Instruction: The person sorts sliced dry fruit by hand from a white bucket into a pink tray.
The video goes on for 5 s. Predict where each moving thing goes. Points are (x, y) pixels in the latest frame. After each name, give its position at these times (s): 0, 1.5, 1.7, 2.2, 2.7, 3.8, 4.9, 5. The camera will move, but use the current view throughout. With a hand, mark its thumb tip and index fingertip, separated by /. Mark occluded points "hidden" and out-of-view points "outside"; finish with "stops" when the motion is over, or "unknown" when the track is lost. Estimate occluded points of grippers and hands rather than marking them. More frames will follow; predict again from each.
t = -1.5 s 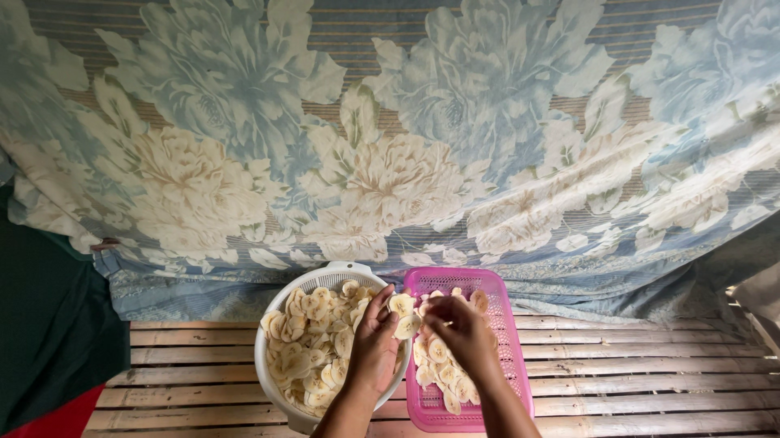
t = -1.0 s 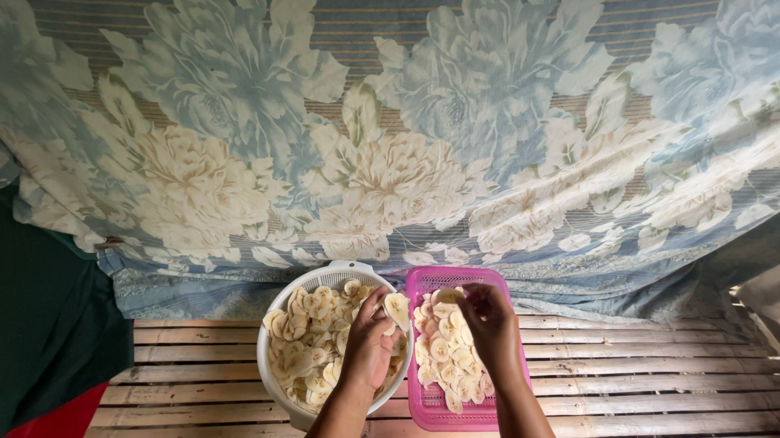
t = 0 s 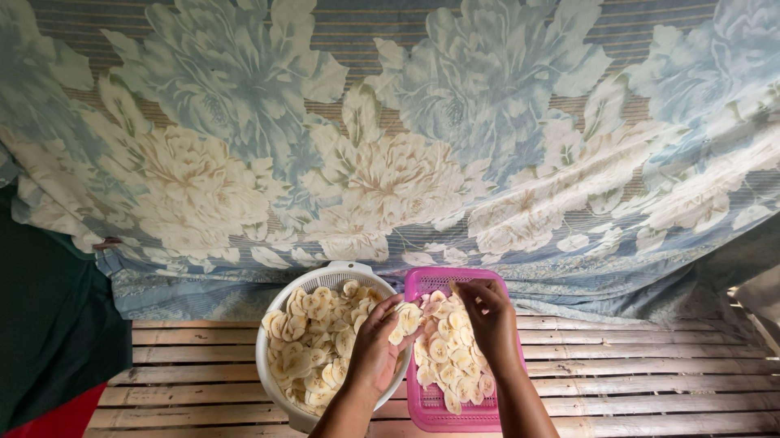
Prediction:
bunch of pale banana slices: (405, 320) (410, 337) (403, 319) (437, 311) (438, 326) (440, 322) hidden hidden
left hand: (395, 315)/(403, 299) (409, 327)/(415, 309) (392, 316)/(401, 300) (447, 331)/(433, 299) (427, 315)/(442, 316) (429, 326)/(446, 312) (466, 322)/(467, 279) (461, 324)/(460, 282)
right hand: (460, 295)/(458, 285) (427, 341)/(423, 331) (453, 320)/(454, 308) (452, 307)/(454, 299) (449, 321)/(446, 312) (444, 320)/(444, 306) (484, 302)/(486, 300) (483, 306)/(485, 303)

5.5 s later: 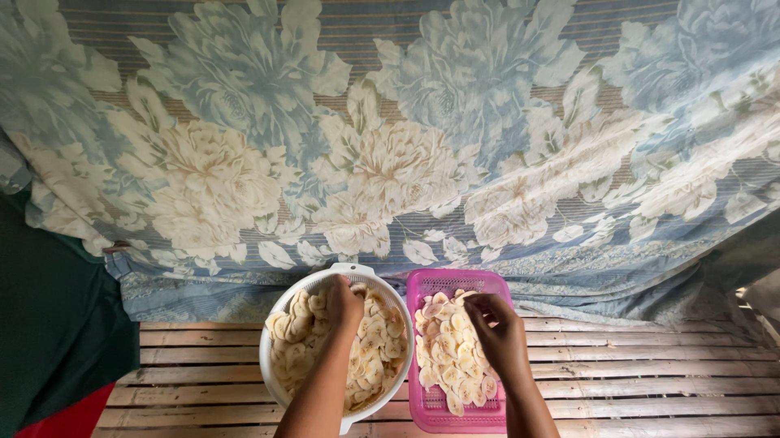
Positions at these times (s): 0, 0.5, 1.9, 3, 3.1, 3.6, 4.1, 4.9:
bunch of pale banana slices: (356, 290) (364, 282) (407, 304) (414, 307) (412, 306) (427, 305) (419, 303) (408, 309)
left hand: (358, 292)/(347, 281) (369, 283)/(364, 278) (411, 310)/(415, 299) (415, 312)/(415, 299) (413, 310)/(414, 299) (431, 305)/(439, 302) (412, 304)/(423, 288) (405, 304)/(416, 292)
right hand: (466, 307)/(465, 302) (438, 316)/(434, 309) (423, 318)/(419, 301) (441, 307)/(436, 293) (450, 300)/(444, 293) (446, 310)/(443, 298) (428, 312)/(432, 301) (429, 338)/(432, 325)

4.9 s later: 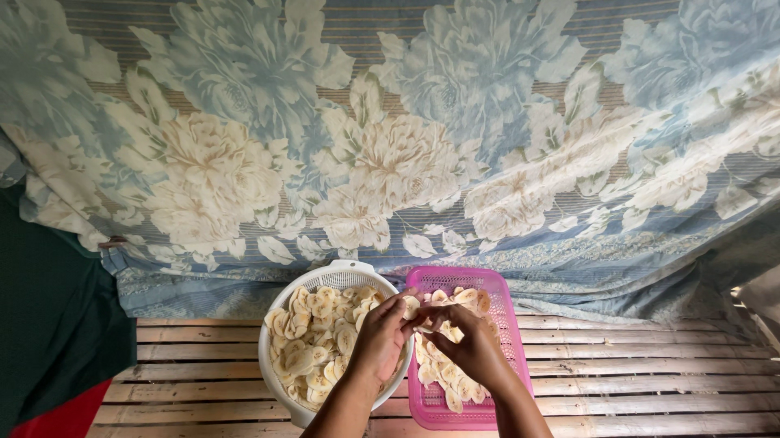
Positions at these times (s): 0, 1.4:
right hand: (430, 336)/(433, 323) (431, 310)/(433, 305)

